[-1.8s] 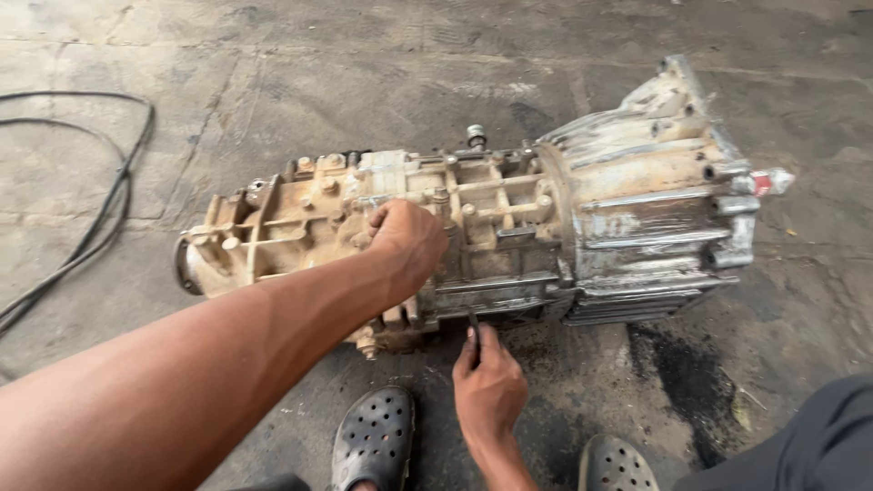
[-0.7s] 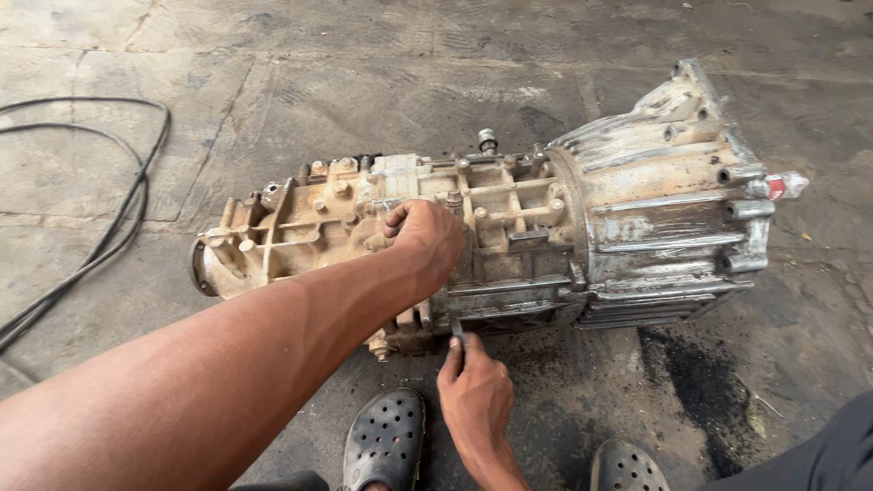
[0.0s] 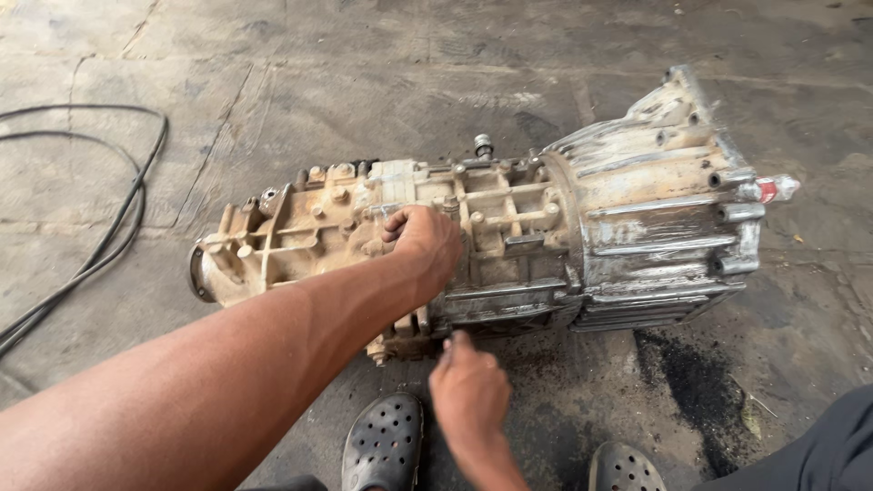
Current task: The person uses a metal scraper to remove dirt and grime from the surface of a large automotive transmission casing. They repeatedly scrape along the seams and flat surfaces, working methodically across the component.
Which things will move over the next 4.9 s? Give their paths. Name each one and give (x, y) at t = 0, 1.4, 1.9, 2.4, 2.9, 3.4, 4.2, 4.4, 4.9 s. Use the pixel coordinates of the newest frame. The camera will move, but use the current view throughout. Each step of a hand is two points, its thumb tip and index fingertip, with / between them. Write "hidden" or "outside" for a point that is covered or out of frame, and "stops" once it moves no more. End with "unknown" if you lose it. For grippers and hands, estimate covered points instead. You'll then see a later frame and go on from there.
flat metal scraper blade: (452, 340) (478, 335) (498, 328) (517, 327) (473, 329) (472, 305) (435, 363) (436, 346) (409, 335)
left hand: (409, 258)/(400, 242) (408, 265)/(400, 248) (402, 268)/(395, 249) (402, 275)/(400, 248) (408, 273)/(407, 254) (424, 241)/(409, 236) (417, 246)/(412, 248) (414, 235)/(399, 241) (411, 247)/(398, 246)
right hand: (462, 341)/(465, 339) (475, 342)/(478, 345) (499, 338)/(501, 339) (517, 332)/(515, 332) (469, 339)/(474, 347) (471, 311)/(463, 314) (432, 333)/(430, 337) (442, 326)/(435, 338) (405, 327)/(396, 344)

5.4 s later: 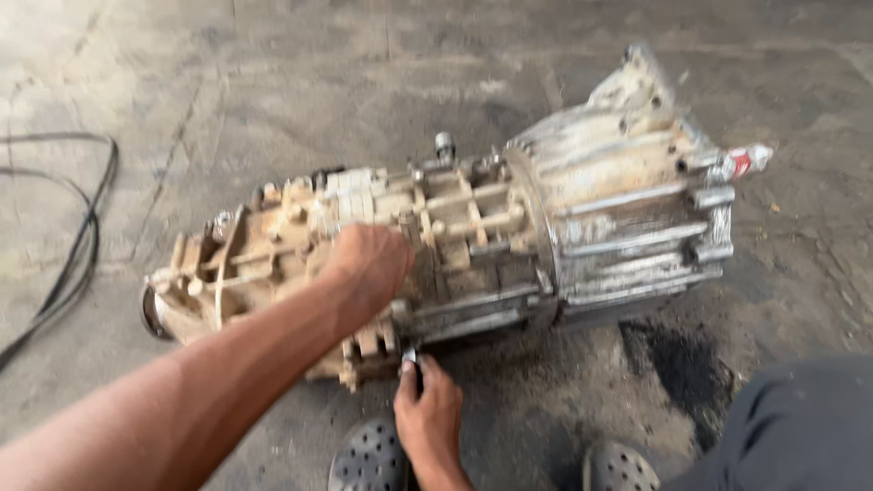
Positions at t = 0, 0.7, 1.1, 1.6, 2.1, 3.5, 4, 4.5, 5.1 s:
flat metal scraper blade: (415, 368) (414, 370) (407, 361) (411, 355) (407, 348) (409, 371) (404, 378) stops
left hand: (383, 272)/(362, 274) (388, 266)/(358, 268) (376, 266)/(366, 265) (375, 258)/(360, 265) (378, 271)/(361, 271) (381, 268)/(366, 273) (365, 264)/(351, 273) (373, 259)/(355, 267) (367, 264)/(356, 269)
right hand: (408, 355)/(415, 357) (407, 353)/(414, 351) (401, 347)/(407, 351) (406, 348)/(409, 351) (407, 341)/(409, 350) (411, 340)/(418, 333) (404, 343)/(410, 337) stops

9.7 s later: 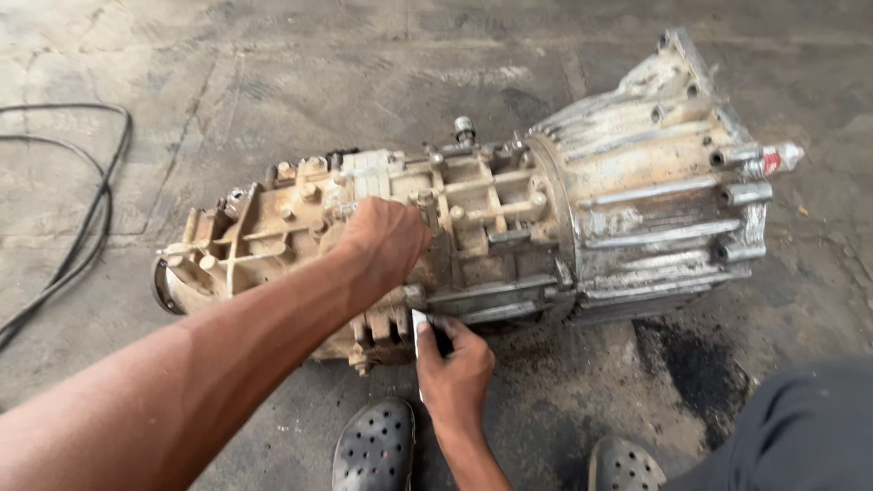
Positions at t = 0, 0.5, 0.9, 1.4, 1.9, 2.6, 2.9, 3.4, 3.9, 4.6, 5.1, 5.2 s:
flat metal scraper blade: (419, 344) (418, 309) (418, 311) (417, 325) (408, 315) (413, 301) (414, 303) (428, 301) (415, 344) (433, 320) (425, 321) (423, 323)
left hand: (393, 242)/(373, 251) (398, 247)/(393, 245) (396, 251)/(394, 245) (407, 244)/(408, 238) (397, 248)/(397, 232) (397, 247)/(396, 232) (392, 247)/(391, 229) (389, 248)/(387, 231) (389, 250)/(393, 233) (403, 244)/(397, 228) (390, 249)/(395, 231) (385, 252)/(390, 235)
right hand: (426, 324)/(430, 320) (426, 314)/(437, 305) (422, 304)/(434, 303) (421, 326)/(423, 317) (418, 317)/(415, 304) (429, 312)/(424, 299) (429, 313)/(420, 297) (438, 310)/(434, 300) (422, 352)/(413, 340) (424, 322)/(434, 309) (425, 325)/(420, 307) (429, 324)/(424, 306)

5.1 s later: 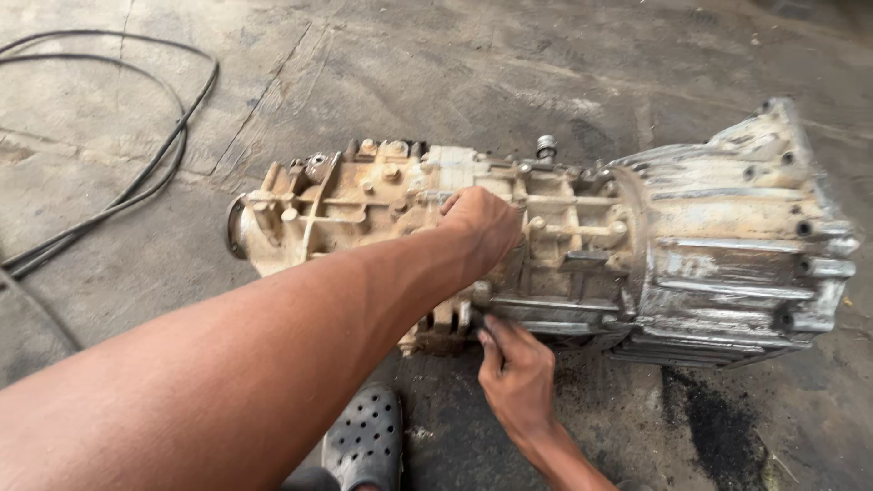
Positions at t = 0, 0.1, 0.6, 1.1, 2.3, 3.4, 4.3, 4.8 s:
flat metal scraper blade: (484, 327) (482, 329) (471, 336) (472, 332) hidden hidden (472, 322) (465, 316)
right hand: (484, 331)/(482, 313) (488, 331)/(486, 312) (490, 346)/(479, 317) (466, 337)/(471, 319) (478, 319)/(455, 304) (445, 334)/(440, 326) (454, 322)/(452, 317) (454, 318)/(454, 307)

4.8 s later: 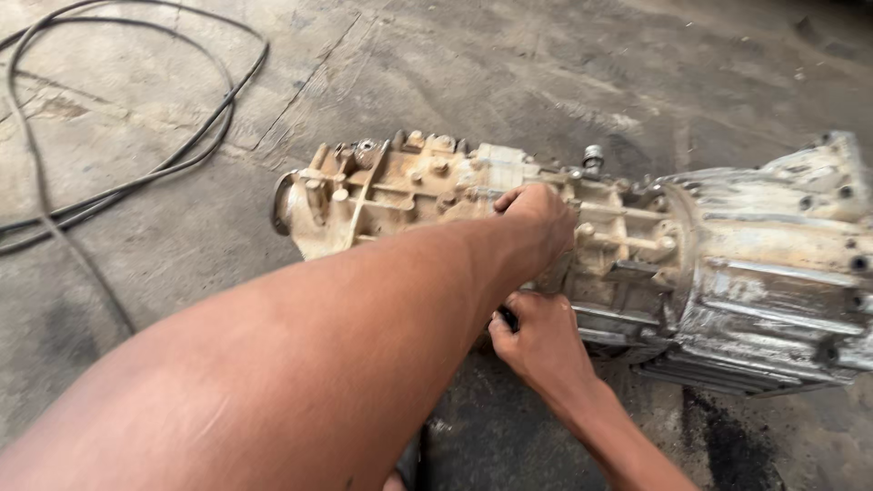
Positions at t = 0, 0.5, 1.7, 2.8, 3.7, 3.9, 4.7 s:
right hand: (495, 317)/(495, 305) (493, 322)/(489, 307) (508, 323)/(505, 314) (490, 325)/(485, 307) (472, 318)/(477, 318) (473, 323)/(484, 332) (483, 333)/(480, 329)

